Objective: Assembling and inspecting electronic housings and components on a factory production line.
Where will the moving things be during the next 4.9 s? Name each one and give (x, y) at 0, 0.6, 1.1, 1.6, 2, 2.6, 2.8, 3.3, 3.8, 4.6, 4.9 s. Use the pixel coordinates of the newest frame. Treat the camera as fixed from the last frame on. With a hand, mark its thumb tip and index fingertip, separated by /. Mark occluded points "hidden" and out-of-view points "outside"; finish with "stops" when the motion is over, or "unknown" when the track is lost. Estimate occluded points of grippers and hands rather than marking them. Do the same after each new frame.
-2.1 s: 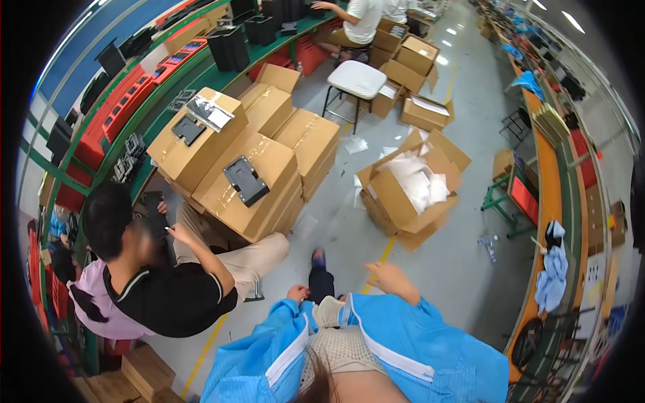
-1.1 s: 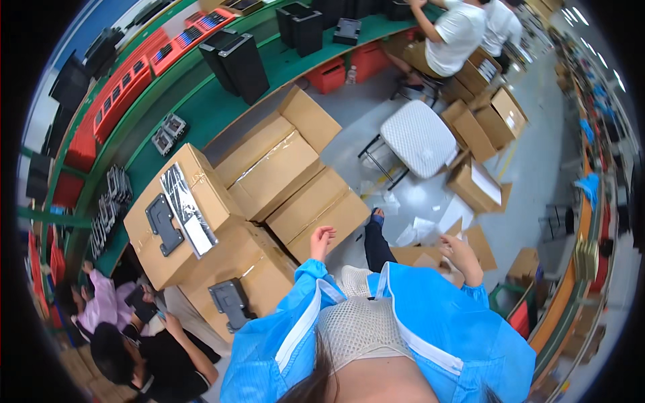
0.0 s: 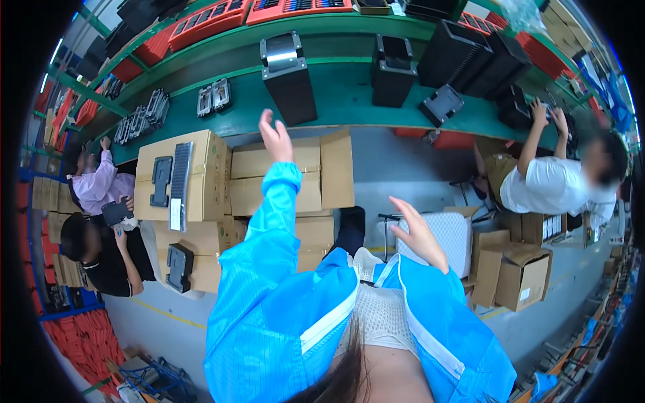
phone screen with metal frame: (281, 53) (281, 53) (285, 58) (286, 52) (311, 47) (345, 101) (333, 97) (328, 89) stops
phone screen with metal frame: (395, 53) (395, 53) (395, 53) (395, 53) (395, 53) (395, 53) (395, 53) (395, 53) (395, 64) (416, 57) (439, 76)
left hand: (278, 121)/(269, 111) (266, 84)/(271, 78) (273, 82)/(275, 79) (272, 83)/(275, 78) (269, 86)/(271, 81) (262, 92)/(266, 87) (258, 92)/(264, 87) (382, 84)/(370, 68) (395, 92)/(384, 76) stops
right hand: (393, 227)/(393, 199) (294, 59)/(314, 56) (276, 75)/(294, 74) (278, 65)/(291, 70) (314, 48)/(312, 54) (345, 107)/(346, 104) (340, 106)/(343, 99) (394, 62)/(405, 41) (387, 77)/(404, 54) (418, 60)/(416, 58) (443, 85)/(435, 82)

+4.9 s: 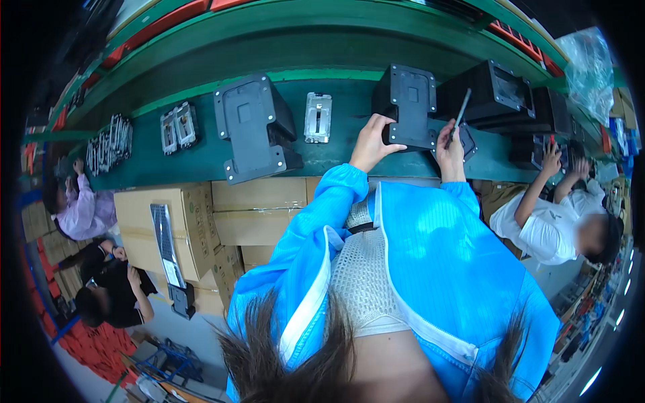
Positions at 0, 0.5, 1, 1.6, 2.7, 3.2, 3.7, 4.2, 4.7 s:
phone screen with metal frame: (459, 118) (325, 121) (312, 116) stops
black plastic fixture tray: (412, 106) (412, 106) (412, 106) (411, 102) hidden (423, 187) hidden hidden hidden
black plastic fixture tray: (249, 128) (249, 128) (249, 128) (249, 128) (239, 126) (247, 140) (467, 146) (461, 141) (458, 147)
left hand: (402, 147)/(393, 122) (350, 186)/(346, 176) (355, 166)/(350, 152) (392, 145)/(385, 124) (258, 172)/(235, 151) (258, 175)/(236, 152) (241, 189)/(237, 176) (344, 162)/(349, 155) (389, 140)/(379, 123)
right hand: (459, 127)/(451, 120) (331, 124)/(329, 123) (351, 156)/(341, 134) (395, 143)/(394, 117) (242, 175)/(223, 156) (263, 170)/(248, 118) (446, 178)/(457, 159) (435, 154)/(442, 139) (387, 120)/(419, 91)

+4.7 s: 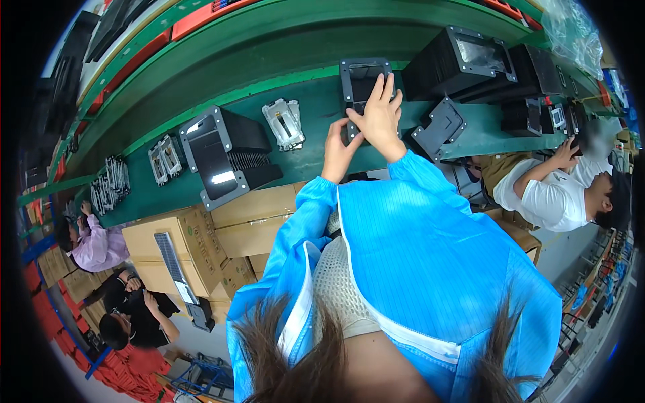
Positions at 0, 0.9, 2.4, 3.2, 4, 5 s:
phone screen with metal frame: (367, 93) (407, 88) (258, 151) hidden hidden hidden
phone screen with metal frame: (214, 158) (214, 158) (220, 155) (272, 128) stops
black plastic fixture tray: hidden hidden hidden (222, 151) (209, 158) (361, 89)
left hand: (361, 134)/(349, 118) (319, 152)/(329, 148) (208, 188)/(215, 177) (206, 192)/(214, 180) (203, 194)/(217, 177) (283, 176)/(283, 163)
right hand: (357, 113)/(384, 76) (413, 94)/(411, 92) (236, 152)/(211, 172) (280, 110)/(262, 108) (221, 187)/(202, 177) (359, 139)/(345, 113)

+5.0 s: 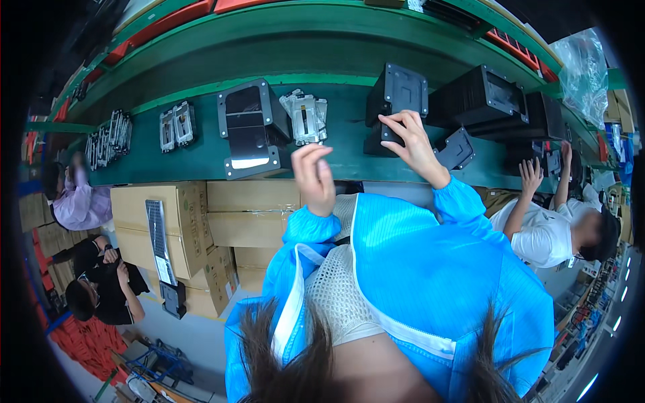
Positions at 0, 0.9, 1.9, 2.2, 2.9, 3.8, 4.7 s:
phone screen with metal frame: hidden (395, 112) (395, 112) (402, 109) (438, 111) (296, 119) (292, 138)
black plastic fixture tray: (405, 101) (422, 101) (460, 149) stops
black plastic fixture tray: (403, 108) (414, 105) (456, 153) hidden hidden hidden hidden
left hand: (317, 161)/(321, 149) (385, 151)/(380, 128) (380, 153)/(376, 130) (387, 152)/(381, 130) (390, 149)/(382, 130) (219, 168)/(221, 156) (227, 161)/(239, 149)
right hand: (388, 146)/(382, 119) (400, 142)/(405, 113) (434, 159)/(441, 143) (388, 119)/(410, 90) (438, 120)/(439, 109) (305, 101)/(297, 81) (259, 133)/(232, 142)

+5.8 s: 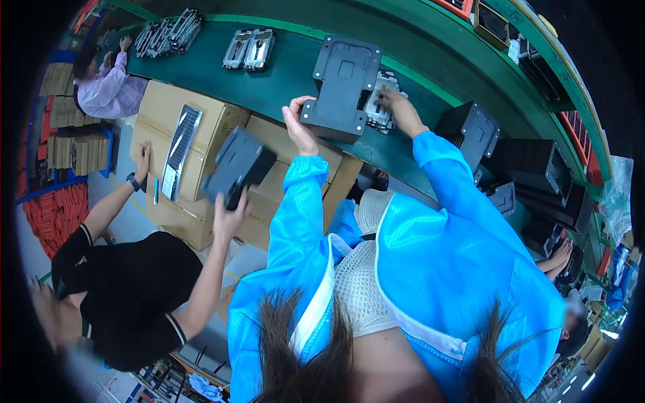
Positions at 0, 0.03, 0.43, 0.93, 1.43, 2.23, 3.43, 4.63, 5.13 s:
black plastic fixture tray: (341, 87) (341, 87) (340, 82) (404, 94) (477, 141) (501, 187) (498, 203) stops
black plastic fixture tray: (476, 137) (476, 137) (476, 137) (476, 137) (476, 137) (495, 188) hidden hidden hidden
stack of metal-framed phone screens: hidden hidden hidden hidden hidden hidden hidden (389, 97) (399, 114)
left hand: (288, 107)/(309, 101) (286, 107)/(308, 100) (289, 109)/(304, 107) (293, 106)/(312, 102) (401, 160)/(405, 150) (439, 167)/(445, 146) (418, 155)/(425, 132) (388, 128)/(375, 107) (388, 90)/(385, 84)
right hand: (388, 108)/(373, 98) (388, 106)/(374, 95) (309, 126)/(307, 102) (379, 147)/(387, 103) (443, 167)/(454, 141) (485, 194)/(497, 169) (422, 151)/(422, 134) (384, 104)/(397, 106) (403, 131)/(412, 112)

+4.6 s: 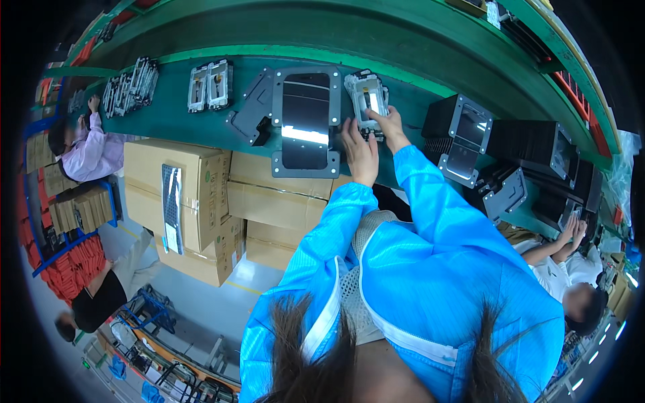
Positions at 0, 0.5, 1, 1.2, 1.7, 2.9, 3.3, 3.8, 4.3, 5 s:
stack of metal-framed phone screens: (369, 101) (384, 119) (380, 117) (383, 115) (384, 111) (389, 124) (399, 124) (460, 198) (181, 138) (177, 96)
left hand: (374, 138)/(355, 118) (367, 94)/(363, 87) (369, 101)/(369, 94) (369, 99)/(370, 92) (372, 114)/(355, 106) (399, 141)/(377, 108) (405, 141)/(386, 112) (443, 198)/(445, 179) (212, 156)/(138, 151) (187, 98)/(166, 99)
right hand: (366, 110)/(380, 106) (391, 136)/(397, 114) (387, 132)/(395, 104) (387, 132)/(395, 104) (389, 126)/(396, 106) (380, 134)/(399, 104) (394, 132)/(404, 99) (460, 220)/(493, 158) (468, 150)/(469, 61) (455, 114)/(468, 90)

